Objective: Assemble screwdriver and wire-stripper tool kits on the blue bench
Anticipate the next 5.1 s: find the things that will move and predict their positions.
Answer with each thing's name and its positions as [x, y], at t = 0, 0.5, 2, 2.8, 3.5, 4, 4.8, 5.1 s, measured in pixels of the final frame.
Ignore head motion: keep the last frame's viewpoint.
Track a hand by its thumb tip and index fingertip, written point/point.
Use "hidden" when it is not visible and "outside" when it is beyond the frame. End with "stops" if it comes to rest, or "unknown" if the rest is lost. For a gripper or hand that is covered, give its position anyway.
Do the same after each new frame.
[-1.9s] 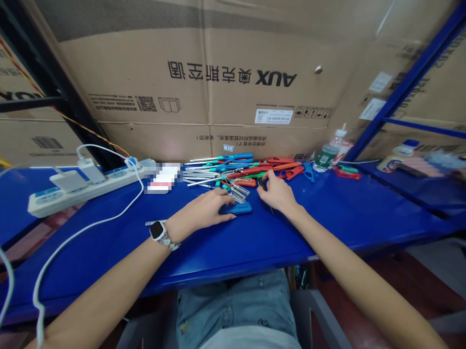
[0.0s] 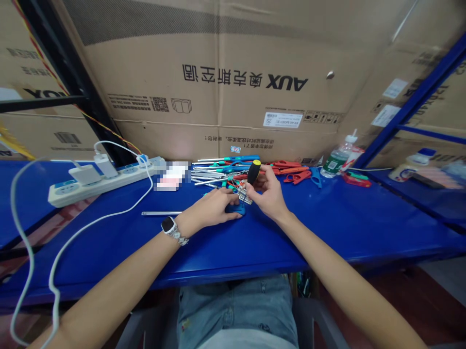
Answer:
left hand: [240, 214]/[240, 206] [240, 214]/[238, 207] [241, 216]/[240, 207] [259, 165]/[260, 163] [259, 171]/[248, 166] [257, 168]/[250, 169] [248, 162]/[255, 160] [257, 168]/[248, 168]
right hand: [243, 185]/[249, 170] [244, 184]/[250, 170] [234, 186]/[249, 182] [236, 188]/[238, 189] [236, 188]/[248, 186] [235, 191]/[242, 184] [238, 188]/[240, 190] [236, 186]/[250, 189]

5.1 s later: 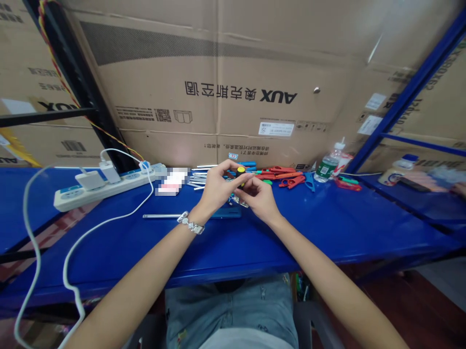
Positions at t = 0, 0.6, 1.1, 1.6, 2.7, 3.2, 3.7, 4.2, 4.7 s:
black and yellow screwdriver: [240, 182] [241, 184] [242, 180] [241, 181] [241, 181] [240, 182] [251, 180] [260, 203] [260, 206]
left hand: [252, 173]/[244, 173] [249, 172]/[250, 168] [251, 171]/[249, 167] [248, 170]/[246, 165] [248, 173]/[250, 172] [246, 170]/[248, 170] [238, 178]/[236, 182] [239, 210]/[239, 214] [240, 209]/[239, 214]
right hand: [233, 189]/[246, 193] [234, 191]/[240, 194] [233, 188]/[243, 191] [233, 188]/[244, 193] [235, 190]/[242, 196] [235, 190]/[238, 194] [243, 185]/[240, 183] [256, 201]/[262, 209] [256, 201]/[262, 207]

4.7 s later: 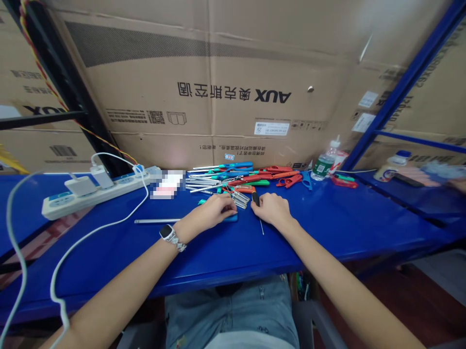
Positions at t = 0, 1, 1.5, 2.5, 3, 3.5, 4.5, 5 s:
blue long-neck utility lighter: [213, 218] [223, 183] [235, 213] [236, 222] [242, 214] [251, 200] [228, 208] [229, 213]
small green lighter collar: hidden hidden [246, 230] [243, 238] [248, 230] [250, 211] [221, 187] [222, 190]
left hand: [238, 210]/[236, 215] [233, 175]/[233, 179] [222, 180]/[220, 187] [226, 186]/[224, 194] [219, 190]/[214, 197] [225, 212]/[232, 194] [218, 171]/[220, 179] [221, 172]/[224, 182]
right hand: [254, 202]/[260, 208] [232, 181]/[228, 180] [228, 172]/[230, 178] [225, 181]/[226, 185] [237, 172]/[238, 177] [264, 167]/[258, 174] [217, 188]/[217, 198] [217, 188]/[219, 198]

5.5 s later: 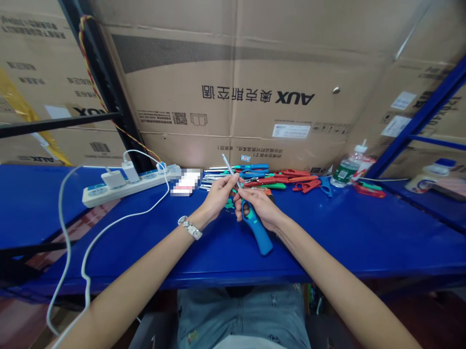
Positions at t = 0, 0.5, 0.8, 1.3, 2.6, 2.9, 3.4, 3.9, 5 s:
blue long-neck utility lighter: [249, 211] [253, 213] [254, 209] [254, 213] [252, 204] [241, 185] [241, 179] [240, 175] [244, 176]
left hand: [242, 174]/[244, 184] [246, 176]/[248, 186] [248, 183]/[246, 186] [202, 151]/[203, 156] [257, 196]/[253, 191] [245, 179]/[239, 177] [240, 173]/[234, 175] [235, 168]/[233, 171] [233, 166]/[234, 171]
right hand: [237, 188]/[238, 199] [240, 180]/[241, 196] [244, 177]/[241, 197] [240, 186]/[242, 200] [244, 183]/[238, 175] [242, 189]/[239, 178] [243, 175]/[239, 176] [245, 164]/[245, 164] [248, 162]/[241, 157]

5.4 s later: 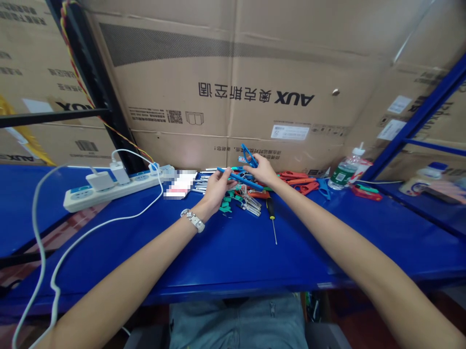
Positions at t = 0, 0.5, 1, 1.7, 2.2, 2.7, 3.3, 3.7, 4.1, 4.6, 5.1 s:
blue long-neck utility lighter: [242, 179] [250, 183] [275, 175] [266, 170] hidden hidden hidden hidden hidden hidden hidden
red long-neck utility lighter: hidden hidden hidden hidden hidden hidden [273, 176] [283, 176] [283, 175] [289, 177] [286, 179]
blue lighter casing half: [250, 157] [262, 170] [297, 181] [290, 177] [298, 176] stops
thin metal lighter tube: hidden hidden hidden hidden hidden hidden hidden hidden [260, 178] [266, 149] [272, 134]
left hand: [231, 168]/[233, 173] [247, 174]/[247, 176] [280, 173]/[274, 176] [265, 171]/[268, 172] [237, 187]/[238, 185] [235, 186]/[236, 185] [244, 186]/[246, 182] [249, 185]/[253, 174] [262, 177]/[261, 179] [259, 154]/[259, 157] [265, 141]/[263, 144]
right hand: [244, 168]/[246, 163] [249, 175]/[246, 178] [287, 189]/[278, 180] [294, 179]/[286, 172] [264, 187]/[256, 174] [270, 181]/[265, 181] [291, 177]/[285, 175] [302, 177]/[296, 174] [300, 177]/[294, 175] [307, 183]/[301, 179] [304, 188]/[297, 183]

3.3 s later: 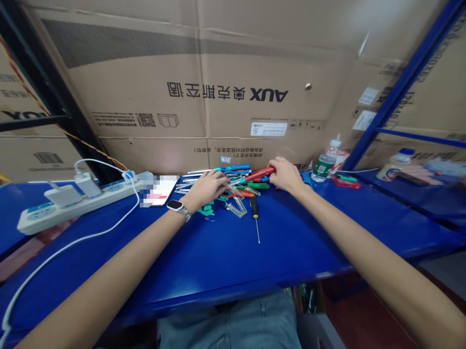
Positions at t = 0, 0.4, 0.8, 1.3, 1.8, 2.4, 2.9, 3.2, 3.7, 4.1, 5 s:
black and yellow screwdriver: [256, 215] [256, 215] [256, 215] [256, 215] [256, 215] [256, 215] [256, 215] [256, 214] [257, 212] [249, 196] [236, 188]
red long-neck utility lighter: [256, 174] [266, 174] [267, 173] [272, 174] [270, 176] [272, 167] [247, 184] [213, 209] [214, 226] stops
thin metal lighter tube: hidden hidden [242, 178] [245, 148] [249, 133] [220, 178] hidden hidden hidden hidden hidden
left hand: [228, 187]/[229, 183] [232, 186]/[235, 174] [245, 176]/[244, 179] [239, 153]/[239, 156] [242, 140]/[241, 143] [224, 177]/[225, 179] [219, 187]/[219, 185] [224, 211]/[227, 203] [227, 228]/[228, 220] [238, 222]/[235, 220] [231, 226]/[230, 220]
right hand: [273, 174]/[268, 173] [284, 173]/[278, 170] [283, 174]/[277, 172] [290, 179]/[284, 175] [287, 184]/[281, 179] [292, 181]/[288, 174] [262, 190]/[254, 185] [237, 210]/[225, 199] [252, 208]/[255, 197] [241, 187]/[245, 174] [229, 190]/[237, 176]

